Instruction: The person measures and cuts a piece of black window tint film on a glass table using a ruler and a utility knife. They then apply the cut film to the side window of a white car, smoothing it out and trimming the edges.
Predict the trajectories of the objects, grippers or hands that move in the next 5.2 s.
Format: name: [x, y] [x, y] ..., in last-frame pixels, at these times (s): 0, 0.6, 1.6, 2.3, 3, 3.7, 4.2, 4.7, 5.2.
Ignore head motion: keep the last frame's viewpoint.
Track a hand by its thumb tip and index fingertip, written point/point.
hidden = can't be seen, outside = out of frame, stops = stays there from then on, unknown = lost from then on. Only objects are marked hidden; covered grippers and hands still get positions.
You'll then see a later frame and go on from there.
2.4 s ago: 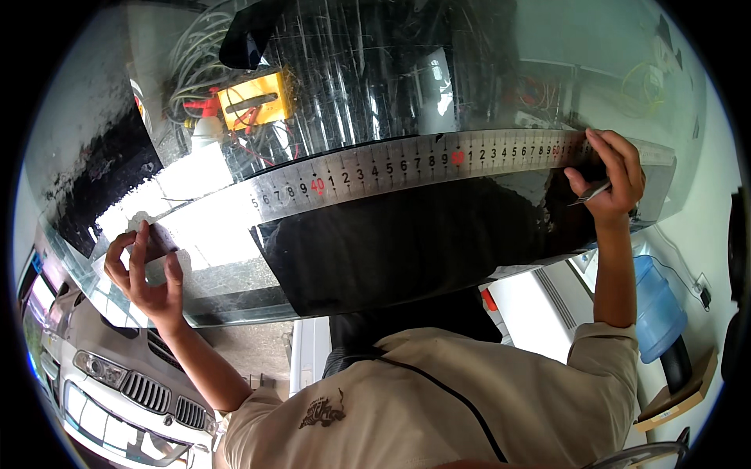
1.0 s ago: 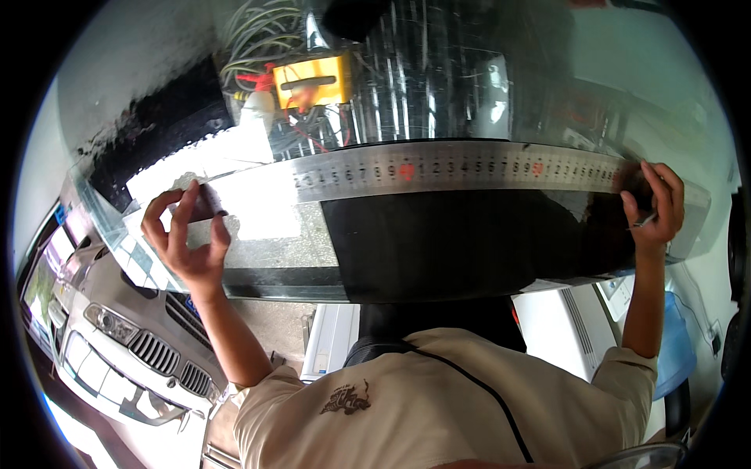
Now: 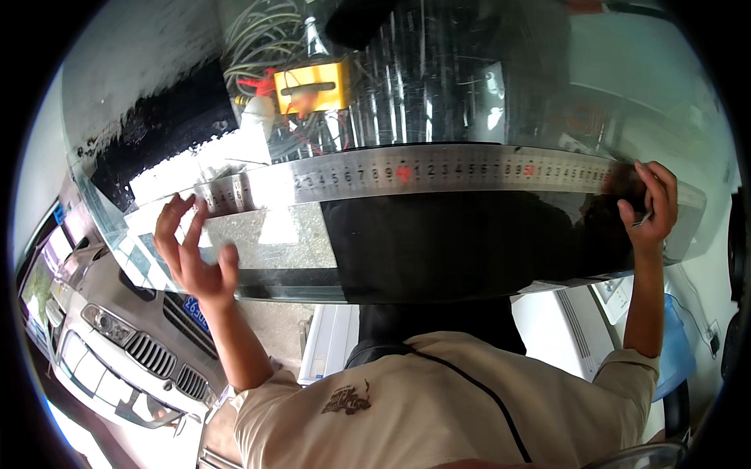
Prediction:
long steel ruler: [526, 169] [463, 173] [463, 173] [463, 173] [463, 173] [543, 182] [556, 168] [565, 17] [608, 43]
slim metal utility knife: [643, 218] [477, 142] [434, 139] [541, 147] [604, 171] [605, 192] [627, 182] [505, 173] [503, 213]
left hand: [229, 240]/[198, 199] [496, 262]/[499, 201] [489, 290]/[500, 205] [479, 290]/[494, 193] [323, 237]/[302, 190] [211, 210]/[183, 178] [190, 221]/[153, 192] [173, 9]/outside [348, 182]/[356, 153]
right hand: [619, 195]/[642, 159] [512, 152]/[527, 141] [483, 151]/[492, 138] [566, 154]/[587, 154] [595, 198]/[618, 165] [589, 187]/[614, 154] [597, 187]/[631, 153] [489, 181]/[507, 101] [494, 196]/[497, 139]

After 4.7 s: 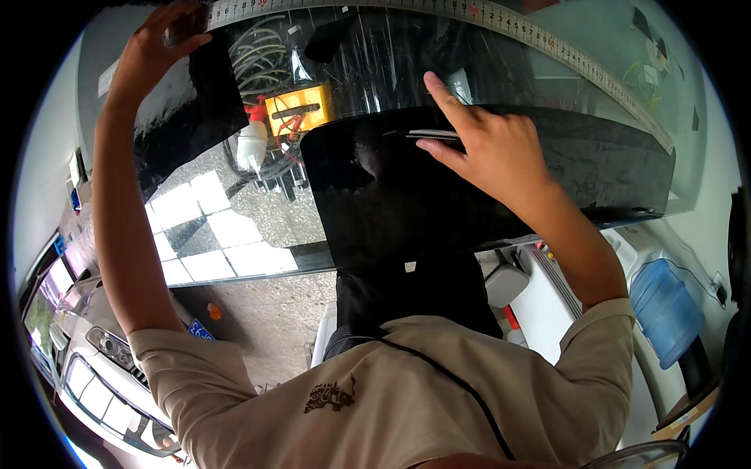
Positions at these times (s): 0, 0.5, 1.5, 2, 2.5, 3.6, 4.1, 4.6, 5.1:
long steel ruler: [472, 12] [479, 16] [479, 16] [479, 16] [479, 16] [479, 16] [479, 16] [479, 16] [533, 24]
slim metal utility knife: [439, 135] [444, 165] [415, 175] [426, 171] [432, 185] [487, 155] [555, 177] [606, 261] [676, 120]
thin black film strip: hidden hidden [345, 122] [383, 105] [335, 60] hidden hidden hidden hidden
left hand: [194, 39]/[191, 10] [323, 156]/[326, 130] [351, 170]/[345, 127] [355, 151]/[346, 103] [331, 75]/[313, 72] [324, 166]/[320, 127] [391, 153]/[411, 110] [517, 121]/[530, 91] [567, 41]/[571, 24]
right hand: [431, 146]/[427, 81] [437, 157]/[424, 109] [416, 167]/[397, 118] [432, 169]/[410, 113] [446, 174]/[415, 134] [511, 124]/[471, 91] [534, 175]/[549, 173] [598, 265]/[598, 250] [671, 129]/[671, 125]

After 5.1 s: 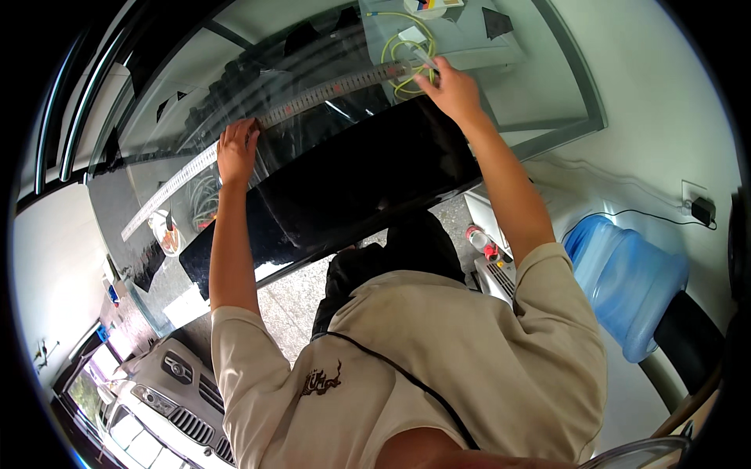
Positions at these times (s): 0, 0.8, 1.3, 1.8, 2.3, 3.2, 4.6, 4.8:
long steel ruler: [268, 120] [230, 127] stops
slim metal utility knife: [427, 61] [489, 187] [516, 148] [497, 95] [498, 81] hidden hidden outside
black tint film sheet: [346, 188] [329, 187] [324, 177] [327, 175] [319, 173] [189, 160] [288, 98] [302, 90]
left hand: [256, 134]/[251, 119] [237, 303]/[247, 298] [214, 288]/[225, 283] [189, 275]/[200, 269] [177, 274]/[182, 274] [114, 408]/[119, 407] [91, 215]/[94, 218] [121, 187]/[122, 191]
right hand: [421, 78]/[430, 71] [478, 181]/[483, 182] [500, 146]/[501, 158] [481, 97]/[496, 113] [473, 90]/[478, 95] unknown

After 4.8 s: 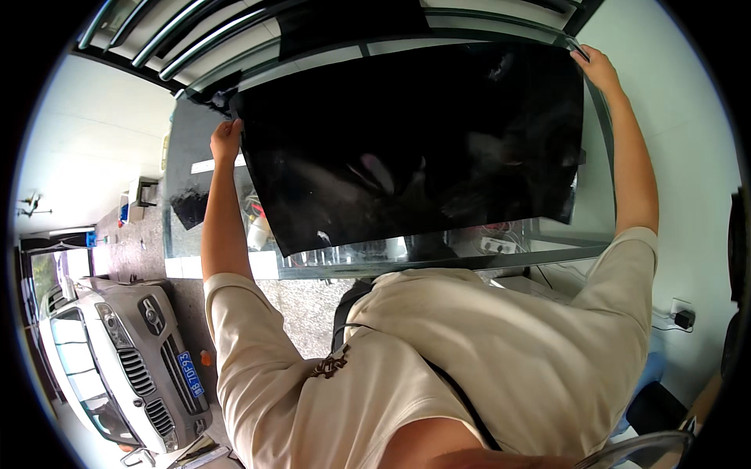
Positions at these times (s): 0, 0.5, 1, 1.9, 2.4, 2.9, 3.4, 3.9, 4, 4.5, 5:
slim metal utility knife: [580, 49] [597, 40] hidden hidden hidden hidden hidden [611, 245] [601, 247] [463, 155] [251, 275]
black tint film sheet: [417, 141] [364, 118] [253, 91] [370, 85] [404, 131] [550, 139] [623, 138] [594, 156] [582, 152] stops
left hand: [239, 120]/[234, 125] [223, 104]/[226, 108] [109, 113]/[117, 111] outside outside unknown
right hand: [572, 51]/[579, 50] [592, 43]/[599, 41] unknown

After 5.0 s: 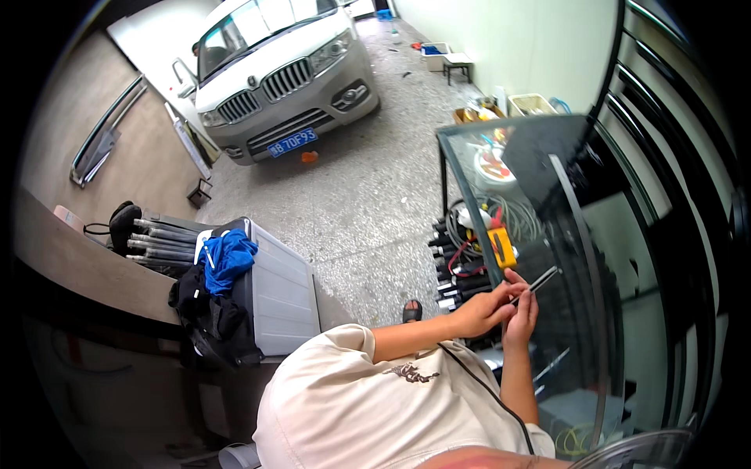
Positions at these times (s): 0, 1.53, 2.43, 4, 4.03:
slim metal utility knife: [537, 284] [387, 141] [360, 135] [363, 125] [361, 126]
small knife end cap: hidden [362, 142] hidden [349, 122] [347, 123]
left hand: [511, 310]/[518, 291] [358, 140]/[366, 128] [324, 120]/[331, 136] [347, 124]/[356, 136] [345, 125]/[354, 137]
right hand: [527, 289]/[511, 288] [367, 147]/[370, 151] [360, 136]/[360, 154] [365, 127]/[381, 134] [364, 128]/[379, 135]

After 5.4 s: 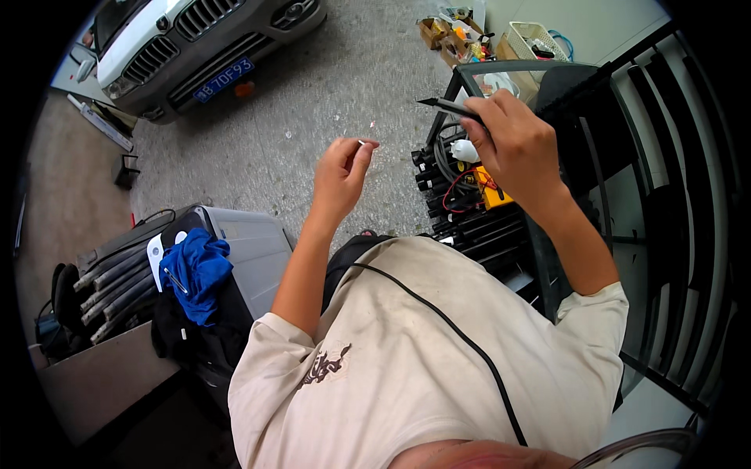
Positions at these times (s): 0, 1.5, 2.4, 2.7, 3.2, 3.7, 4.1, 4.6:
long steel ruler: [603, 199] [603, 199] [581, 219] [582, 227] [602, 257] [612, 252] [628, 220] hidden
slim metal utility knife: [455, 109] [542, 172] [601, 275] [599, 275] [603, 298] [604, 294] [629, 247] [566, 78]
black tint film sheet: [575, 106] [575, 106] [575, 106] [570, 129] [569, 130] [590, 123] [579, 76] outside
left hand: [369, 150]/[371, 151] [510, 204]/[542, 189] [659, 108]/[664, 112] [541, 101]/[529, 95] [530, 96]/[518, 100] [565, 83]/[556, 82] [564, 14]/[556, 14] unknown
right hand: [465, 118]/[474, 109] [558, 163]/[544, 163] [591, 269]/[600, 276] [589, 270]/[599, 278] [595, 287]/[599, 300] [598, 287]/[601, 299] [628, 247]/[626, 241] [558, 83]/[556, 69]

